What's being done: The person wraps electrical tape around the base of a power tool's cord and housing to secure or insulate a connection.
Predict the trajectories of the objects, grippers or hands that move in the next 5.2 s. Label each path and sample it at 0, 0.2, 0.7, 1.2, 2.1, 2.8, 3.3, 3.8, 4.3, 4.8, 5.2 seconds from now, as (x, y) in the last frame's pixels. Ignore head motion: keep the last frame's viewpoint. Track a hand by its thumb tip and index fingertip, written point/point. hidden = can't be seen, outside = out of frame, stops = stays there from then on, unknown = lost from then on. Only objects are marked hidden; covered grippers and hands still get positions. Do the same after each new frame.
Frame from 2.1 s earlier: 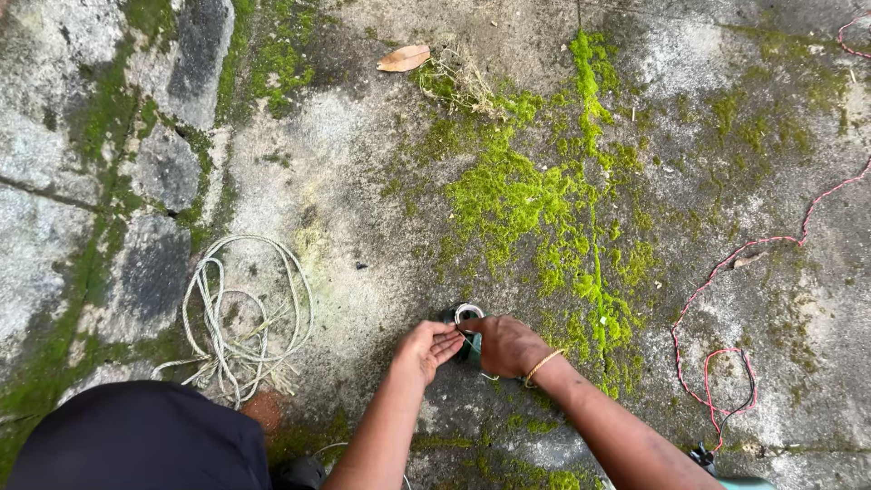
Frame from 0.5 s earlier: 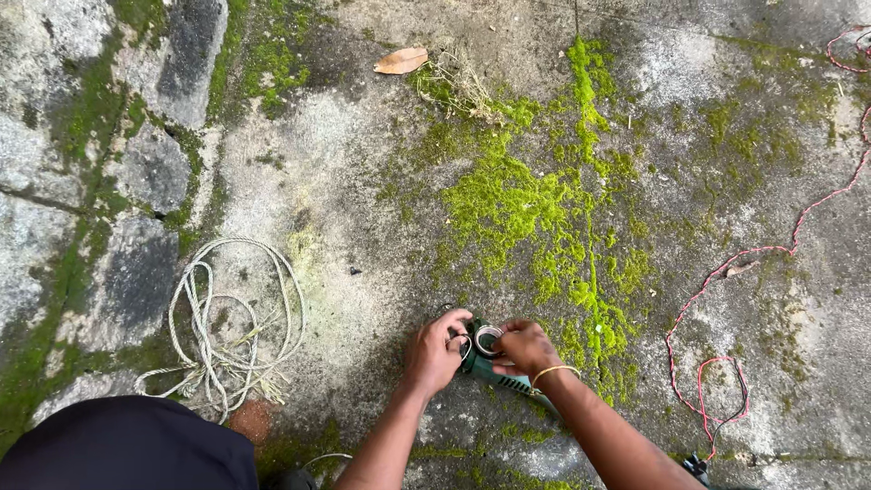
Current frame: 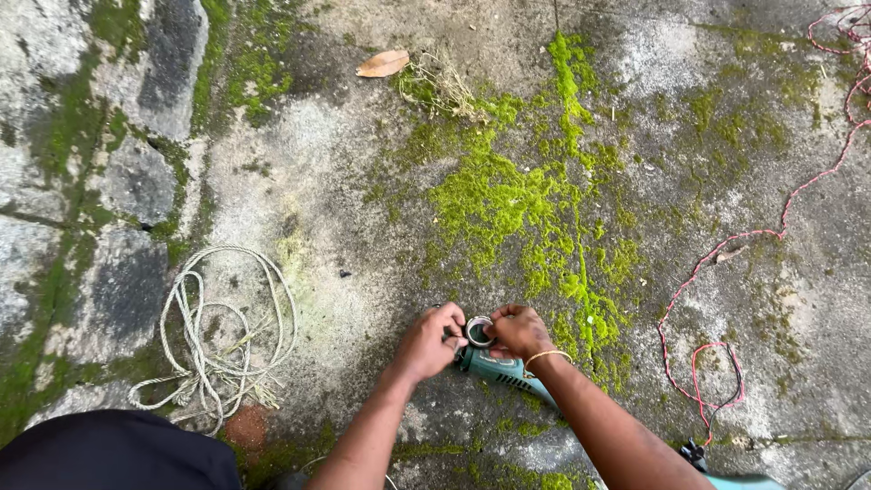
black electrical tape roll: (479, 331) (479, 326) (476, 321) (439, 325) (445, 319) (451, 339) (454, 349) (464, 347) (435, 327) (454, 355) (469, 355)
green electric grass trimmer: (498, 366) (498, 362) (495, 358) (519, 353) (525, 357) (523, 353) (524, 359) (486, 333) (509, 358) (512, 366) (514, 373)
left hand: (462, 343)/(463, 327) (459, 340)/(462, 328) (460, 343)/(461, 335) (448, 333)/(456, 315) (442, 332)/(444, 303) (451, 343)/(452, 327) (450, 334)/(449, 317) (444, 343)/(448, 320) (444, 350)/(422, 322) (440, 347)/(442, 346) (441, 345)/(446, 349)
right hand: (486, 327)/(489, 320) (486, 324)/(488, 316) (483, 310)/(486, 304) (453, 324)/(444, 307) (464, 332)/(461, 327) (466, 327)/(460, 325) (470, 337)/(453, 324) (480, 340)/(464, 305) (447, 306)/(429, 284) (441, 327)/(445, 339) (463, 330)/(448, 307)

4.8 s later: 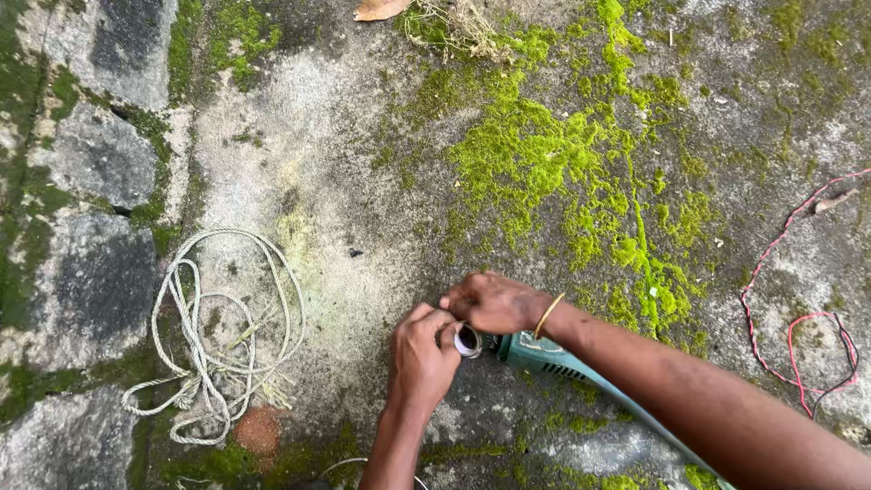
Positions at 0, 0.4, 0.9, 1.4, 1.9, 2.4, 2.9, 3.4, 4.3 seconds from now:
black electrical tape roll: (467, 339) (481, 338) (467, 307) (474, 348) (478, 309) (465, 360) (464, 315) (471, 298) (465, 360)
green electric grass trimmer: (536, 351) (539, 359) (542, 355) (545, 365) (550, 362) (541, 373) (536, 365) (532, 369) (543, 369)
left hand: (450, 330)/(452, 328) (451, 328)/(457, 332) (456, 333)/(467, 332) (452, 337)/(461, 332) (459, 332)/(469, 332) (434, 343)/(445, 335) (449, 336)/(457, 335) (448, 338)/(453, 342) (443, 339)/(450, 331)
right hand: (448, 305)/(456, 320) (472, 308)/(456, 282) (481, 303)/(479, 290) (492, 344)/(468, 340) (483, 315)/(493, 284) (458, 360)/(462, 338) (461, 310)/(469, 296) (455, 295)/(452, 285) (452, 344)/(463, 344)

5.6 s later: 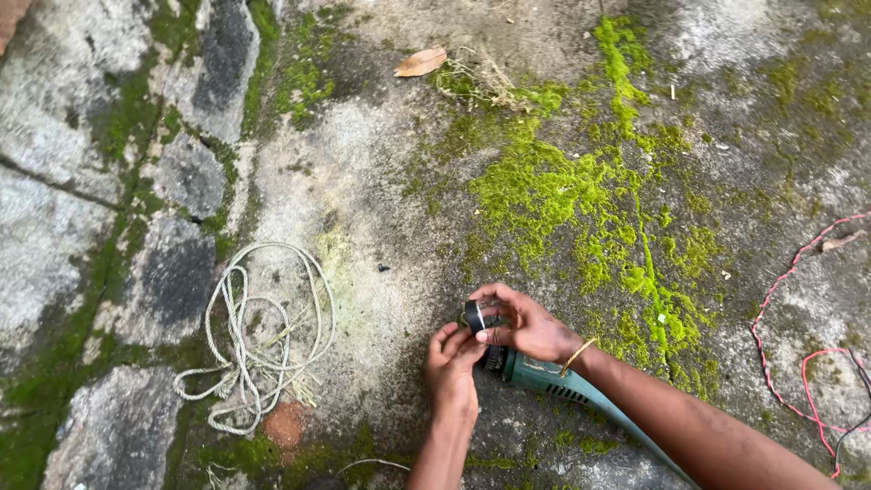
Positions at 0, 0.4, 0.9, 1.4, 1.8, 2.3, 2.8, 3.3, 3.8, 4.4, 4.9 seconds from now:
black electrical tape roll: (474, 317) (489, 320) (491, 308) (491, 306) (490, 304) (468, 307) (471, 311) (506, 339) (477, 317) (476, 336) (499, 346)
left hand: (482, 344)/(458, 325) (482, 337)/(457, 323) (483, 328)/(454, 324) (476, 324)/(450, 316) (480, 323)/(438, 302) (481, 328)/(451, 295) (484, 328)/(459, 298) (516, 347)/(494, 340) (465, 336)/(495, 337) (461, 318)/(501, 340) (489, 355)/(500, 343)
right hand: (483, 338)/(472, 301) (497, 342)/(481, 321) (493, 335)/(491, 312) (488, 324)/(495, 305) (494, 316)/(496, 294) (487, 314)/(486, 306) (494, 308)/(504, 323) (498, 319)/(507, 329) (498, 326)/(498, 337) (502, 318)/(508, 331) (492, 319)/(498, 326)

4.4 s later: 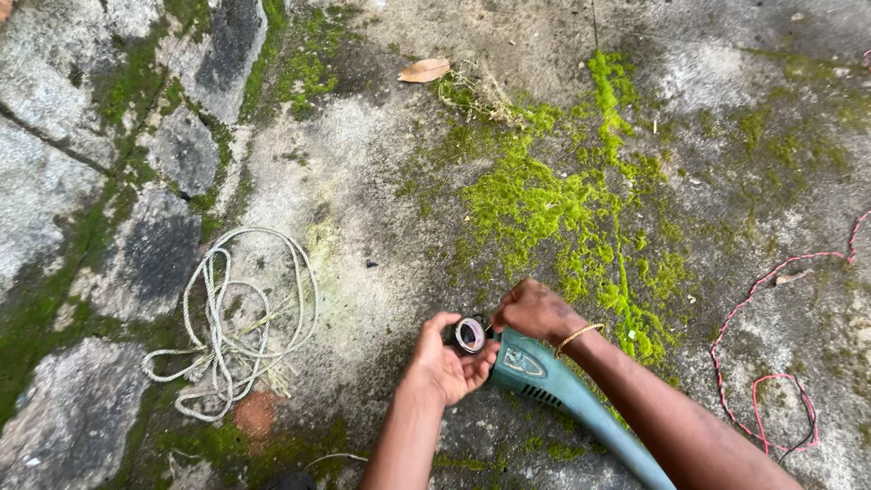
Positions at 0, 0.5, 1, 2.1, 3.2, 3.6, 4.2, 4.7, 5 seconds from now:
black electrical tape roll: (470, 335) (493, 345) (515, 354) (463, 331) hidden hidden (428, 341) stops
green electric grass trimmer: (527, 366) (531, 369) (546, 367) (534, 375) (493, 356) (537, 349) (543, 377) (539, 381) (549, 385)
left hand: (456, 316)/(494, 340) (483, 353)/(493, 343) (509, 362)/(487, 325) (450, 347)/(481, 332) (498, 327)/(494, 320) (466, 344)/(464, 347) (423, 341)/(445, 332) (428, 332)/(434, 322) (431, 327)/(438, 325)
right hand: (496, 318)/(501, 332) (487, 319)/(492, 326) (496, 321)/(492, 328) (499, 338)/(500, 350) (499, 360)/(495, 374) (490, 366)/(488, 377) (463, 366)/(451, 368) (469, 363)/(455, 366) (479, 357)/(470, 349)

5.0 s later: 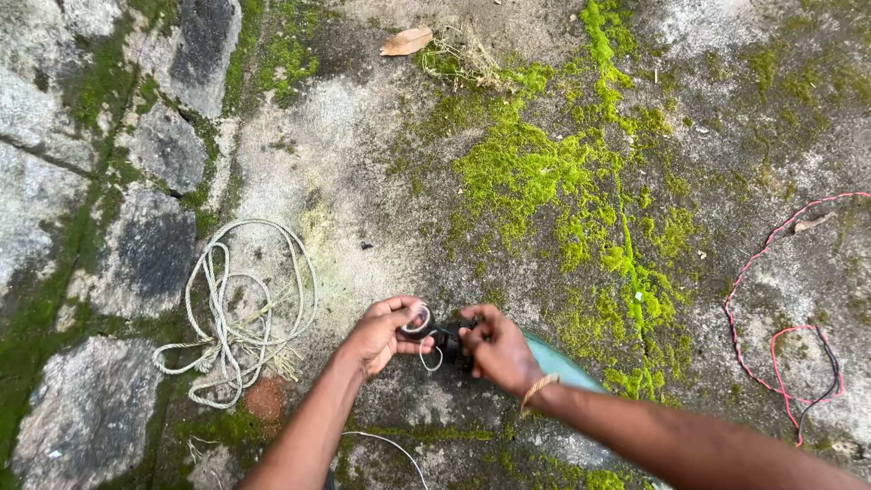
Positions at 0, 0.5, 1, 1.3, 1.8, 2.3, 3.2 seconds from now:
black electrical tape roll: (414, 318) (416, 315) (464, 375) (480, 330) (466, 354) (445, 384) (472, 376)
green electric grass trimmer: (538, 357) (515, 350) (493, 379) (467, 343) (497, 346) (503, 352) (502, 352)
left hand: (418, 306)/(427, 303) (420, 305)/(427, 299) (474, 378)/(452, 369) (450, 357)/(469, 349) (436, 320)/(485, 339) (435, 366)/(453, 371) (465, 385)/(478, 370)
right hand: (466, 333)/(457, 326) (449, 357)/(452, 388) (462, 327)/(459, 352) (475, 352)/(469, 359) (476, 380)/(490, 409) (473, 386)/(491, 416) (477, 386)/(497, 415)

